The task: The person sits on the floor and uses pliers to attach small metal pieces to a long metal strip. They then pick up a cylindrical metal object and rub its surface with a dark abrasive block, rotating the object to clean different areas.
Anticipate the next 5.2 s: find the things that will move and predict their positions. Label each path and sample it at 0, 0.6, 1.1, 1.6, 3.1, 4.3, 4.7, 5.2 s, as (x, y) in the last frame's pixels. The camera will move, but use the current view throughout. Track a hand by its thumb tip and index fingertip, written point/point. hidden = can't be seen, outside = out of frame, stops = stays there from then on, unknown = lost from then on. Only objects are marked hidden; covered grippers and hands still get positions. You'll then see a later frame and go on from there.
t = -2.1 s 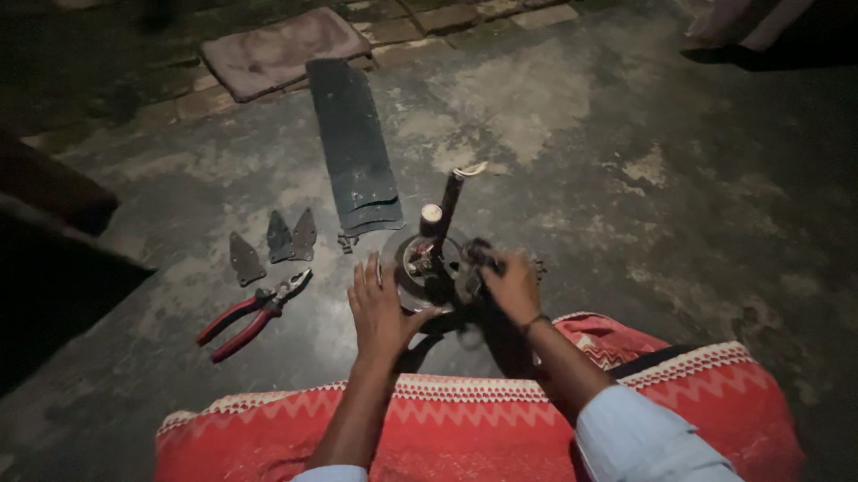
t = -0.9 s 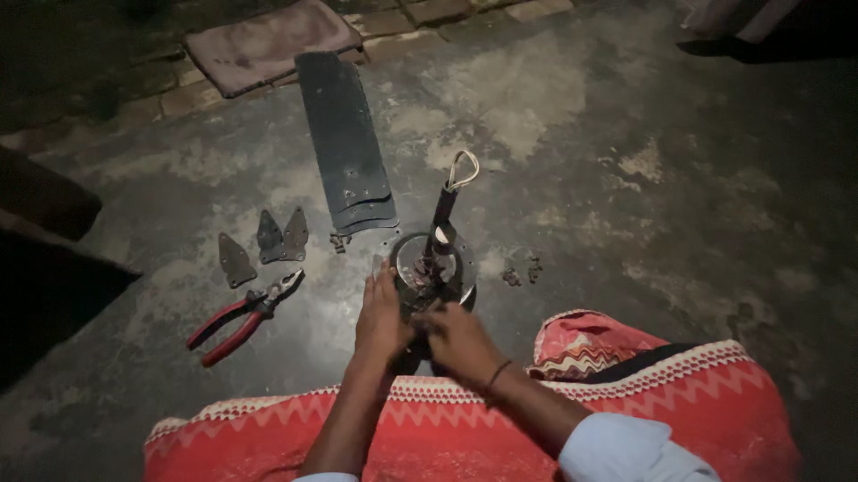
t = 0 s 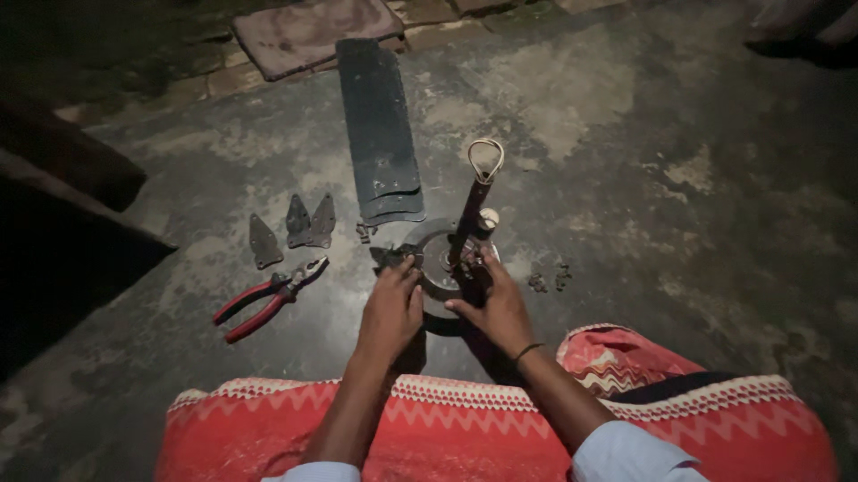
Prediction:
dark cleaning rag: (394, 260) (426, 222) (421, 272) (428, 237) (513, 265) (489, 282) (487, 246) (492, 267)
left hand: (419, 292)/(417, 269) (417, 248)/(436, 221) (423, 315)/(432, 265) (431, 245)/(439, 229) (451, 282)/(423, 244) (455, 321)/(406, 250) stops
right hand: (446, 305)/(483, 249) (450, 306)/(481, 250) (453, 308)/(488, 253) (451, 305)/(490, 250) (517, 248)/(518, 248) (493, 300)/(495, 283) (482, 237)/(491, 223) (499, 262)/(500, 246)

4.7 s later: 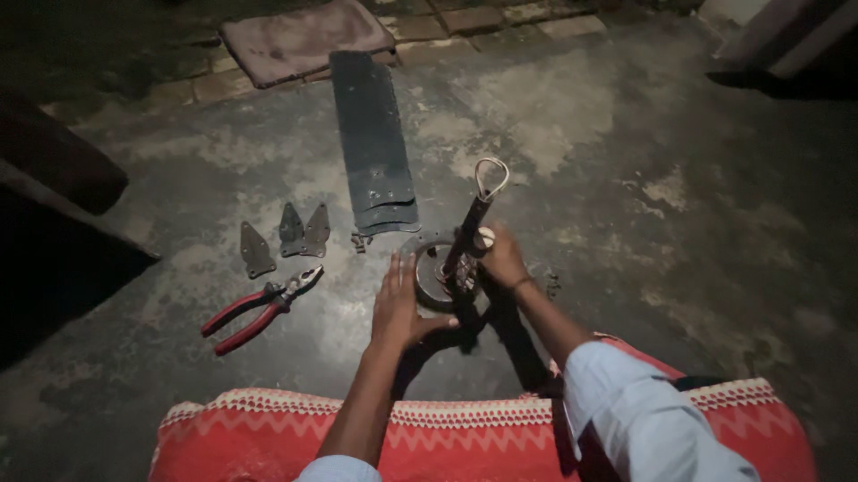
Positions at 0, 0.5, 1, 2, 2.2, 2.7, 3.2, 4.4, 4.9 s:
round black fan motor with rod: (446, 276) (448, 276) (455, 274) (451, 265) (449, 267) (460, 262) (460, 262) (456, 267) (453, 265)
dark cleaning rag: (480, 254) (485, 276) (476, 338) (485, 285) (473, 321) (465, 318) (450, 300) (415, 236) (413, 247)
left hand: (457, 324)/(409, 252) (456, 324)/(406, 255) (449, 330)/(411, 259) (456, 328)/(406, 258) (453, 329)/(405, 260) (451, 296)/(447, 267) (435, 305)/(422, 297) (426, 245)/(420, 225) (424, 264)/(414, 235)
right hand: (475, 246)/(484, 232) (492, 271)/(493, 255) (481, 322)/(497, 312) (498, 256)/(495, 275) (486, 297)/(480, 306) (474, 319)/(466, 297) (479, 304)/(473, 296) (443, 299)/(463, 257) (440, 299)/(467, 255)

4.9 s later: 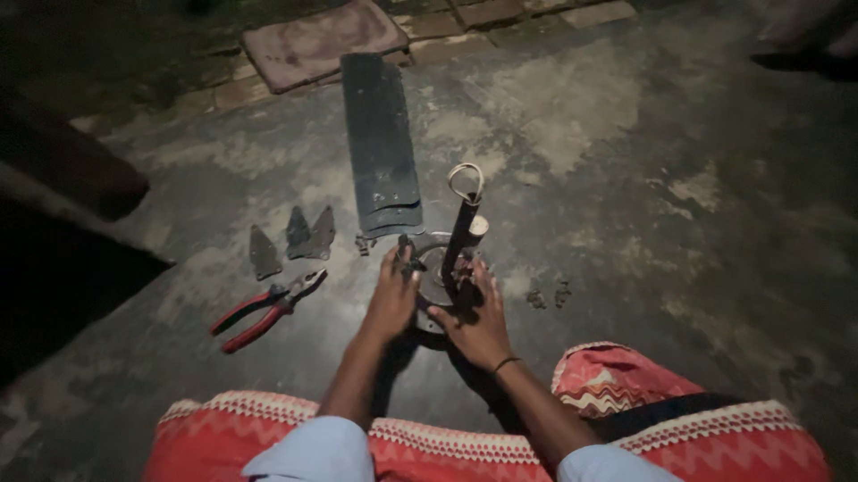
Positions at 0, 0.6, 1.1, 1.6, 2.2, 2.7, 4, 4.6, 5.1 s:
dark cleaning rag: (406, 257) (413, 258) (417, 268) (391, 282) (451, 360) (522, 260) (467, 276) (448, 314) (439, 306)
left hand: (417, 275)/(408, 245) (416, 251)/(414, 238) (445, 237)/(440, 236) (412, 309)/(401, 286) (436, 324)/(453, 342) (428, 294)/(385, 255) (450, 327)/(403, 264) (443, 338)/(402, 259) (433, 307)/(422, 294)
right hand: (432, 310)/(461, 265) (431, 313)/(458, 268) (432, 316)/(469, 265) (431, 316)/(456, 274) (475, 296)/(460, 310) (543, 262)/(535, 261) (470, 268)/(467, 237) (455, 337)/(443, 322) (472, 293)/(472, 269)

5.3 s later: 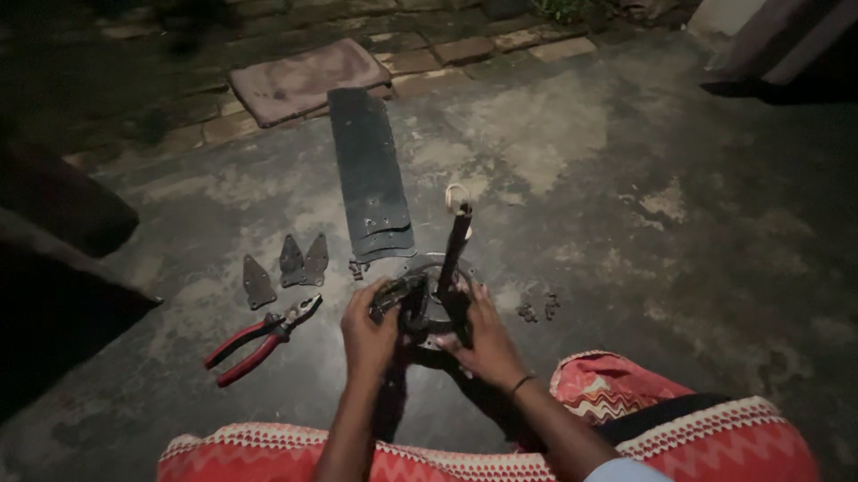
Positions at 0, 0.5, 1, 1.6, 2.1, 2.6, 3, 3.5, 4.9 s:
dark cleaning rag: (397, 295) (409, 282) (413, 289) (446, 338) (457, 313) (464, 306) (466, 291) (472, 325) (499, 288)
left hand: (393, 307)/(386, 282) (450, 335)/(430, 271) (426, 327)/(430, 295) (438, 329)/(441, 327) (453, 351)/(405, 278) (442, 350)/(400, 281) (440, 350)/(403, 286) (443, 344)/(402, 283) (440, 335)/(405, 287)
right hand: (443, 336)/(466, 285) (444, 350)/(463, 295) (441, 358)/(465, 292) (470, 350)/(473, 300) (464, 319)/(462, 283) (464, 309)/(466, 295) (465, 278)/(469, 267) (474, 316)/(478, 306) (502, 276)/(509, 284)

